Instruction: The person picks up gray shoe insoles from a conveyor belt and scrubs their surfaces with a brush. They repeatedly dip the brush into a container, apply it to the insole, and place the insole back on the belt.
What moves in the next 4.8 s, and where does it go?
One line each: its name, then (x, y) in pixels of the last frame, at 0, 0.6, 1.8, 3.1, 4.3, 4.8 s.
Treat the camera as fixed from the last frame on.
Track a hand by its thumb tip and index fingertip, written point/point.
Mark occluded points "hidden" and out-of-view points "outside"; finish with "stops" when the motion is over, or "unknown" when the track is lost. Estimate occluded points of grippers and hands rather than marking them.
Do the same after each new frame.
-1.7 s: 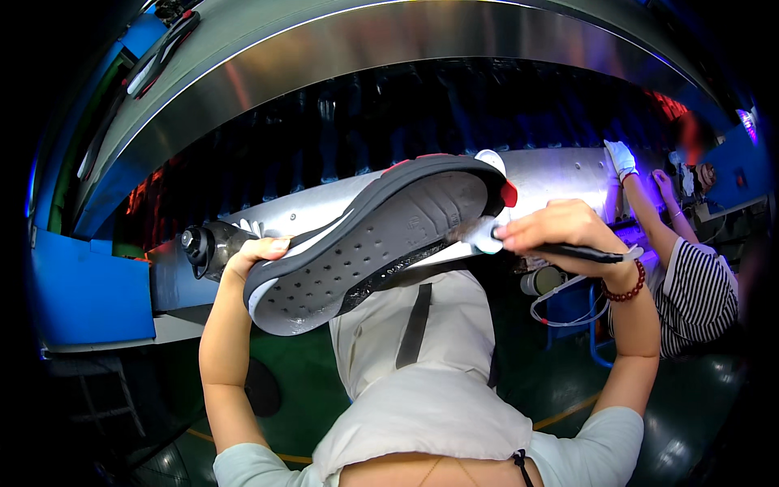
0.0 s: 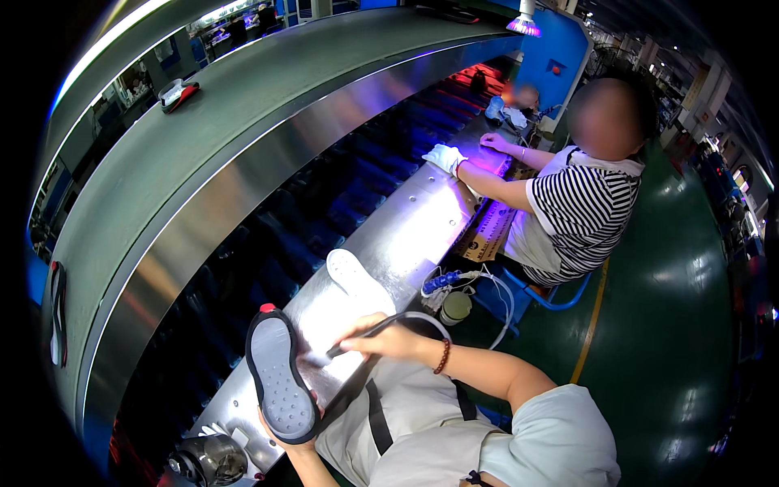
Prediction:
gray shoe sole with black rim and red tip: (282, 375) (297, 384) (94, 209) stops
gray shoe sole with black rim and red tip: (178, 95) (178, 95) (178, 95) (166, 89) (327, 369) (310, 363)
black-handled brush with tube: (363, 336) (379, 311) (393, 301) (353, 303) (407, 290) (367, 324)
left hand: (260, 408)/(281, 383) (283, 420)/(302, 394) (83, 284)/(102, 224) (170, 119)/(160, 119) (327, 409)/(312, 366) (254, 373)/(285, 333)
right hand: (344, 348)/(337, 346) (376, 308)/(368, 308) (397, 294)/(392, 293) (350, 301)/(347, 296) (397, 294)/(396, 285) (369, 325)/(359, 315)

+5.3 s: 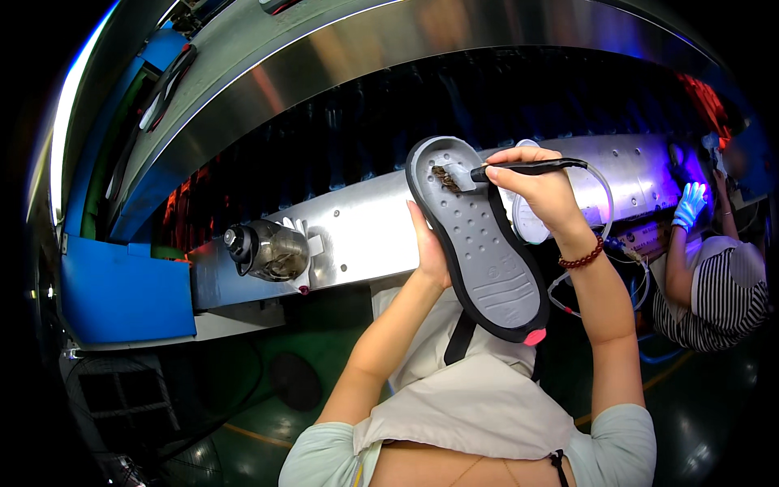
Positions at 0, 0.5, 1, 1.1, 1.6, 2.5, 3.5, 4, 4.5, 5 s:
gray shoe sole with black rim and red tip: (477, 239) (419, 209) (445, 219) (442, 212) (402, 191) (399, 116) (436, 120) (471, 169) (470, 239) (457, 242)
black-handled brush with tube: (505, 170) (503, 276) (501, 245) (506, 217) (516, 254) (512, 228) (507, 260) (509, 253) (542, 268) (549, 243)
left hand: (408, 202)/(473, 190) (356, 194)/(413, 168) (359, 199)/(424, 166) (351, 198)/(414, 161) (306, 188)/(366, 137) (291, 197)/(367, 126) (343, 168)/(396, 138) (392, 154)/(447, 153) (430, 200)/(457, 210) (389, 216)/(421, 214)
right hand: (493, 173)/(489, 163) (491, 277)/(487, 266) (490, 245)/(481, 231) (490, 239)/(481, 221) (514, 262)/(506, 245) (529, 234)/(518, 213) (501, 271)/(491, 251) (506, 282)/(497, 264) (529, 280)/(513, 272) (542, 262)/(527, 253)

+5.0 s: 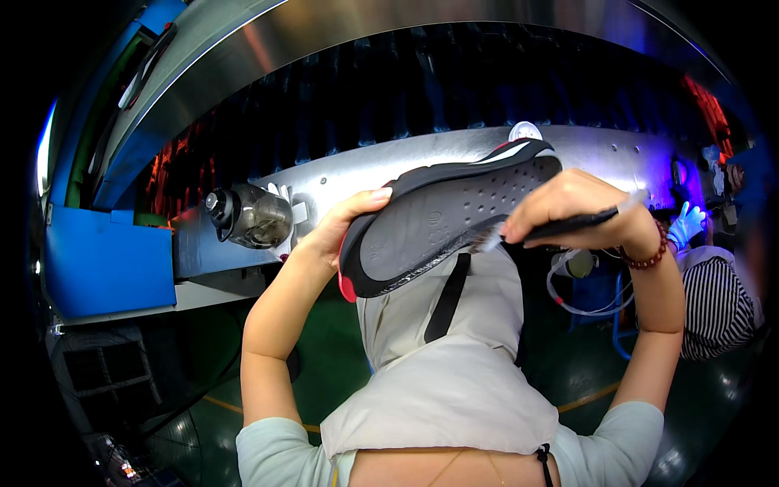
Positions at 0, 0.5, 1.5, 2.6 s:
gray shoe sole with black rim and red tip: (448, 217) (384, 189) (441, 197) (379, 143)
black-handled brush with tube: (543, 228) (535, 259) (510, 190) (507, 256)
left hand: (376, 185)/(409, 186) (337, 166)/(393, 159) (374, 173)/(454, 162) (295, 150)/(386, 89)
right hand: (535, 246)/(519, 235) (535, 269)/(529, 243) (499, 203)/(495, 185) (502, 270)/(496, 253)

